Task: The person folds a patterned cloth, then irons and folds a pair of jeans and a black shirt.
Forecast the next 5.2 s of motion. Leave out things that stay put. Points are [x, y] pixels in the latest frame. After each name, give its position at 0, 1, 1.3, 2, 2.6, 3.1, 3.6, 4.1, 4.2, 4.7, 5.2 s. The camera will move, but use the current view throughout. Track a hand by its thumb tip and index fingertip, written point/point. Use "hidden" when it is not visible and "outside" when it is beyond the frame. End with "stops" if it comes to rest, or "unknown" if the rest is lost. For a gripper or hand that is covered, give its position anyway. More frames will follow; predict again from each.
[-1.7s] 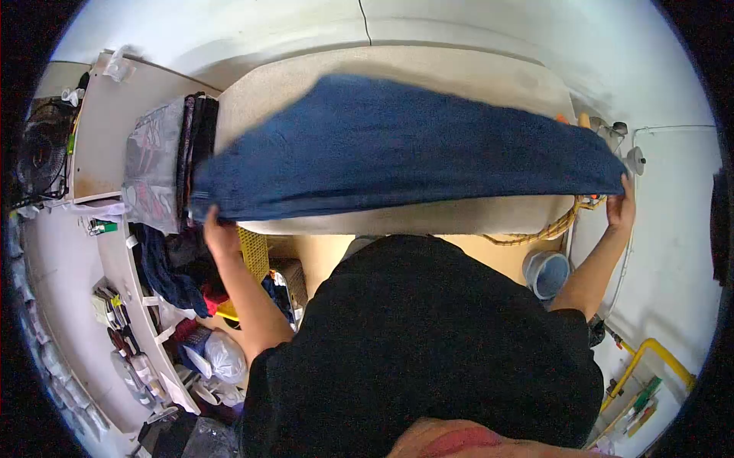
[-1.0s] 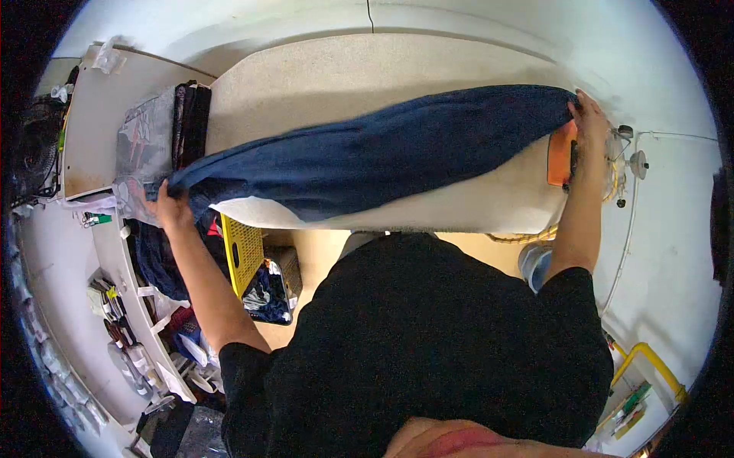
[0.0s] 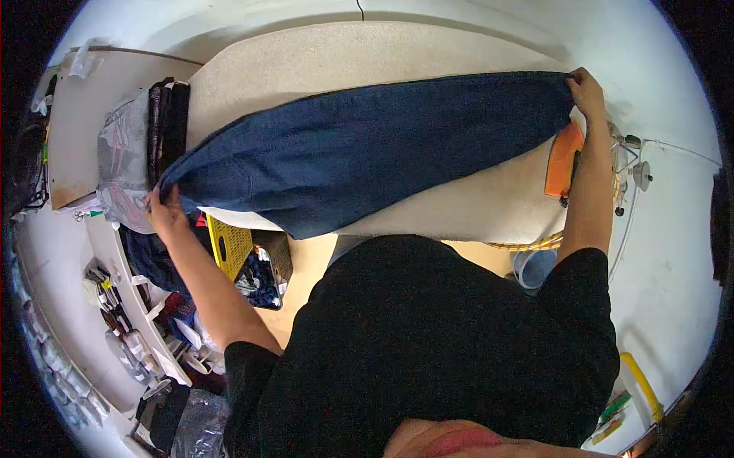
blue denim jeans: [356, 149] [411, 133] [411, 133] [421, 113] [404, 119] [344, 140] [326, 147] [317, 151] [321, 149] [323, 132] [371, 132]
orange steam iron: [564, 163] [564, 163] [572, 162] [545, 190] [545, 190] [545, 190] [542, 190] [381, 125] [371, 93] [370, 153] [557, 107]
left hand: [153, 186]/[150, 189] [384, 98]/[391, 75] [449, 109]/[459, 80] [445, 174]/[453, 151] [468, 143]/[480, 116] [435, 144]/[438, 103] [315, 195]/[301, 166] [280, 86]/[275, 80] [283, 86]/[278, 79] [246, 96]/[247, 90] [201, 144]/[196, 122]
right hand: [568, 74]/[572, 71] [576, 67]/[588, 60] [594, 147]/[610, 136] [572, 119]/[574, 123] [553, 97]/[554, 76] [574, 117]/[573, 102] [547, 184]/[559, 164] [371, 126]/[390, 101] [348, 94]/[375, 79] [356, 167]/[381, 146] [570, 83]/[568, 97]

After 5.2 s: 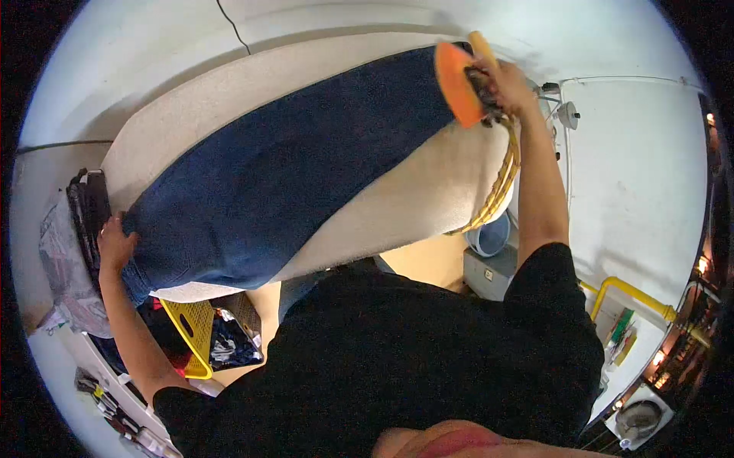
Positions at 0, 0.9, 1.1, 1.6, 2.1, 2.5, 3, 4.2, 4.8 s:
blue denim jeans: [287, 166] [236, 187] [243, 187] [279, 169] [287, 161] [292, 170] [294, 94] [256, 170] [228, 180]
orange steam iron: [467, 82] [224, 270] [284, 201] [485, 123] [482, 178] stops
left hand: [130, 229]/[119, 208] [120, 222]/[119, 212] [118, 220]/[118, 211] [113, 235]/[112, 213] [106, 277]/[98, 255] [87, 293]/[78, 279] [100, 267]/[91, 259] [425, 204]/[409, 173] [276, 146]/[273, 128]
right hand: [474, 56]/[475, 69] [221, 314]/[225, 279] [277, 224]/[291, 191] [496, 104]/[501, 115] [495, 72]/[498, 68] [474, 50]/[474, 43] [561, 88]/[565, 77] [348, 138]/[288, 146] [363, 127]/[372, 91]

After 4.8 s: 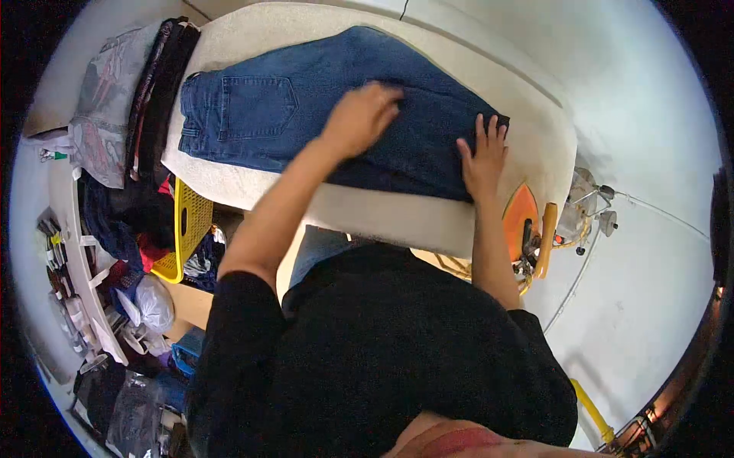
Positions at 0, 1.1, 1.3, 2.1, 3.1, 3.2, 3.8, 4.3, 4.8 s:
blue denim jeans: [327, 109] [253, 120] [251, 129] [326, 120] [297, 109] [288, 112] [297, 94] [307, 114] [315, 114]
orange steam iron: [529, 232] [529, 232] [528, 232] [527, 229] [372, 97] [353, 90] [303, 133] [389, 85] [380, 202]
left hand: [393, 106]/[399, 91] [271, 164]/[305, 136] [260, 176]/[290, 149] [258, 118]/[255, 120] [254, 56]/[243, 59] [235, 80]/[224, 82] [232, 127]/[224, 127] [233, 125]/[228, 123] [249, 87]/[250, 84]
right hand: [463, 137]/[485, 113] [179, 26]/[193, 18] [292, 61]/[314, 51] [539, 211]/[558, 197] [356, 79]/[386, 68] [334, 72]/[366, 58] [282, 136]/[304, 104] [381, 60]/[415, 66] [376, 227]/[395, 202]

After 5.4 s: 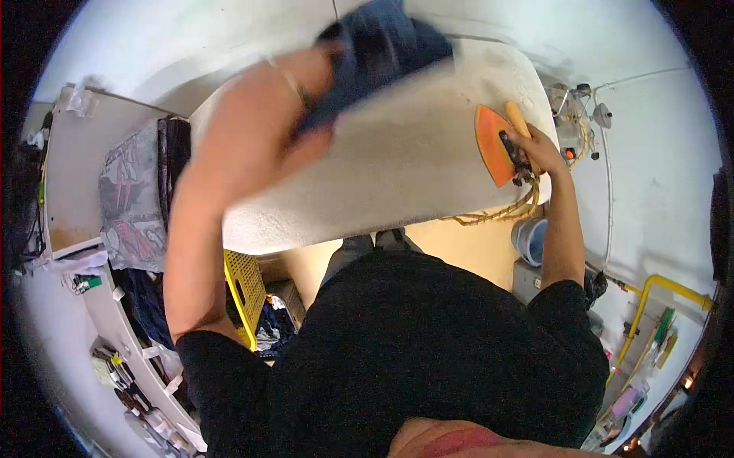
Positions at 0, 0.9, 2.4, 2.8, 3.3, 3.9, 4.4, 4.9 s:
blue denim jeans: [373, 57] [333, 161] [327, 150] [255, 303] [99, 288] [132, 198] stops
orange steam iron: [503, 143] [306, 103] [486, 114] stops
black shirt: [204, 309] [204, 309] [204, 309] [204, 309] [204, 309] [204, 309] [194, 312] [176, 315]
left hand: [314, 114]/[309, 94] [274, 189]/[268, 191] [307, 185]/[283, 177] [193, 278]/[169, 273] [139, 307]/[132, 286] [177, 277]/[171, 278] [200, 287]/[201, 288] [189, 294]/[177, 293]
right hand: [510, 131]/[513, 124] [302, 91]/[318, 74] [418, 86]/[403, 43] [241, 213]/[195, 204] [51, 172]/[60, 158] [140, 94]/[150, 95] [222, 233]/[222, 226] [191, 287]/[188, 282]

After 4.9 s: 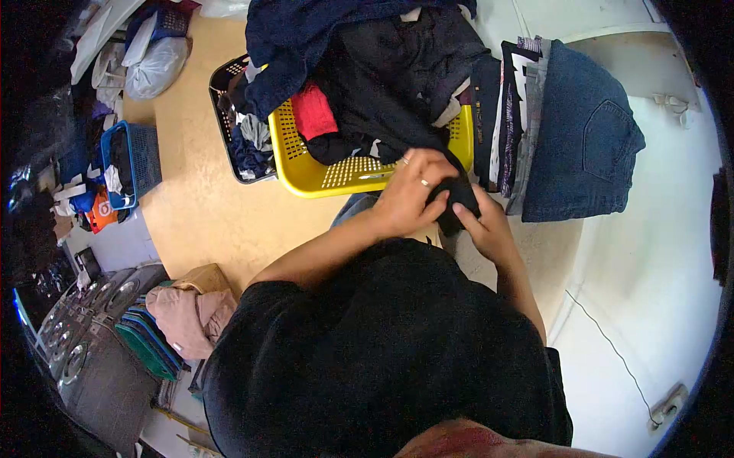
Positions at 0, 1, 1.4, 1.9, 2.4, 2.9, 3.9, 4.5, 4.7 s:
orange steam iron: [500, 378] [500, 378] [500, 378] [500, 378] [500, 378] [500, 381] [497, 394] stops
black shirt: [396, 126] [510, 301] [581, 329] [493, 398] [485, 303] [496, 328] [478, 452] outside outside
left hand: [445, 190]/[450, 169] [378, 176]/[391, 156] [524, 179]/[593, 157] [495, 418]/[517, 413] [425, 294]/[424, 274] [521, 310]/[533, 309] [515, 431]/[534, 438] outside outside
right hand: [458, 205]/[458, 187] [582, 402]/[599, 380] [608, 416]/[616, 413] [601, 441]/[609, 437] [547, 382]/[560, 374] [503, 384]/[518, 387] [496, 433]/[514, 432] outside outside

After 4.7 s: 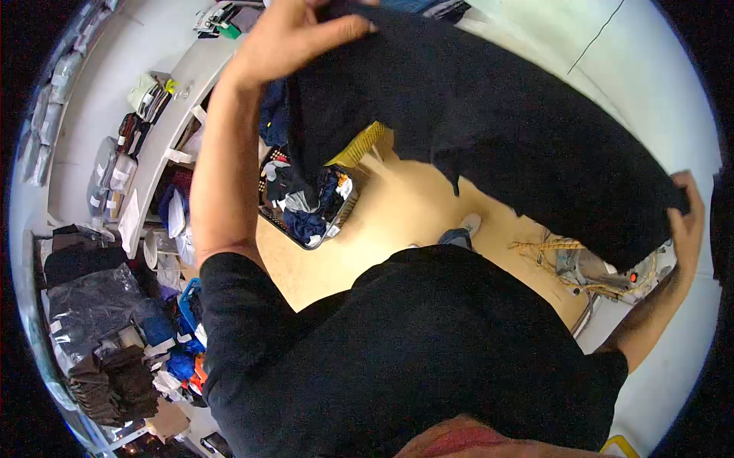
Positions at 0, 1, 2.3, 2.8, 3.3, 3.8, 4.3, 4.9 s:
orange steam iron: [643, 185] [643, 185] [632, 174] [632, 203] [563, 128] [568, 109] [556, 94] [549, 96]
black shirt: [482, 120] [537, 133] [550, 129] [549, 140] [531, 131] [527, 126] [530, 120] [520, 109]
left hand: [352, 29]/[361, 7] [494, 60]/[493, 56] [542, 80]/[543, 74] [559, 90]/[562, 90] [567, 89]/[566, 86] [539, 87]/[536, 81] [538, 71]/[537, 67] [517, 66]/[509, 62]
right hand: [668, 203]/[673, 177] [595, 143]/[598, 140] [635, 152]/[646, 153] [645, 184]/[645, 194] [572, 115]/[578, 125] [576, 95]/[584, 106] [562, 86]/[567, 89] [554, 84]/[560, 89]

